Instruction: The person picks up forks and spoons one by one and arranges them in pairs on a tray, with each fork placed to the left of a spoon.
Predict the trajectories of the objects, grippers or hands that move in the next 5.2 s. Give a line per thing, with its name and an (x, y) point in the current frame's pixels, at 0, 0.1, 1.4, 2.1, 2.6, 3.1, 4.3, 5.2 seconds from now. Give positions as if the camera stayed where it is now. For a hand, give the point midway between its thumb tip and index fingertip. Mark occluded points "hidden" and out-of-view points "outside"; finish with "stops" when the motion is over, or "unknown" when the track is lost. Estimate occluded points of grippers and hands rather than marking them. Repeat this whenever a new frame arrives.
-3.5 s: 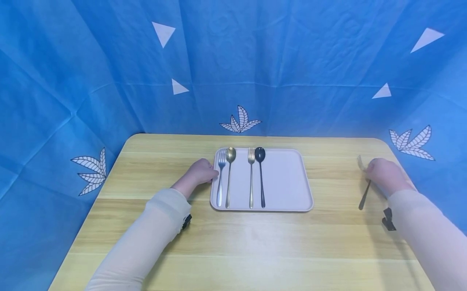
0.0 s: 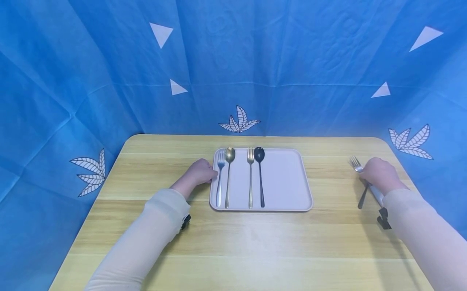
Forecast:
fork with light blue handle: (370, 184) (370, 184) hidden (356, 177) (349, 173) (340, 169) (313, 170) (299, 173)

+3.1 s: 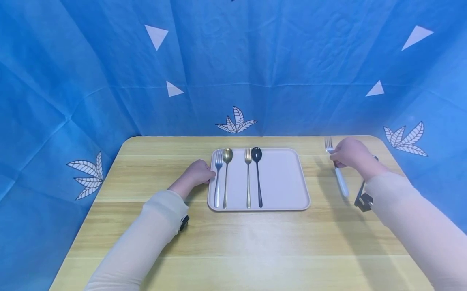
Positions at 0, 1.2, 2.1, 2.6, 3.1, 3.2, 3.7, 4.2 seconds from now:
fork with light blue handle: (336, 167) (309, 169) (295, 173) (289, 176) (284, 178) stops
right hand: (333, 160) (304, 161) (291, 165) (285, 168) (283, 171) stops

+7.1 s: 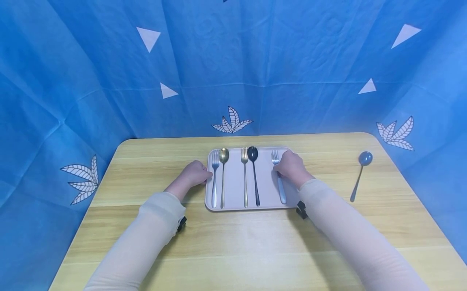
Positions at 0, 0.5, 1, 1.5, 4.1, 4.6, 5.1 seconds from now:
right hand: (276, 169) (279, 167) (287, 165) (300, 161) unknown

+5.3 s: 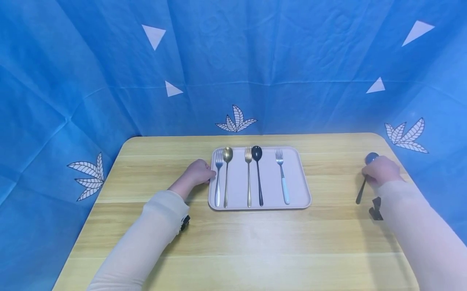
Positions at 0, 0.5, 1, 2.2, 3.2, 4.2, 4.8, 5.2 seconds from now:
blue metal spoon: (366, 177) (365, 179) hidden (340, 168) (322, 168) (309, 170) (303, 171) (300, 173)

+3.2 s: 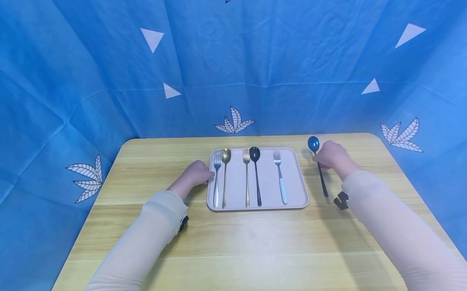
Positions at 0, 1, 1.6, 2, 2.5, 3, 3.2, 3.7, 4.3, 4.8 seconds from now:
blue metal spoon: (319, 167) (306, 169) (300, 170) (297, 172) (295, 174) (294, 175) (293, 175) stops
right hand: (315, 161) (301, 163) (296, 163) (294, 164) (292, 167) (290, 168) stops

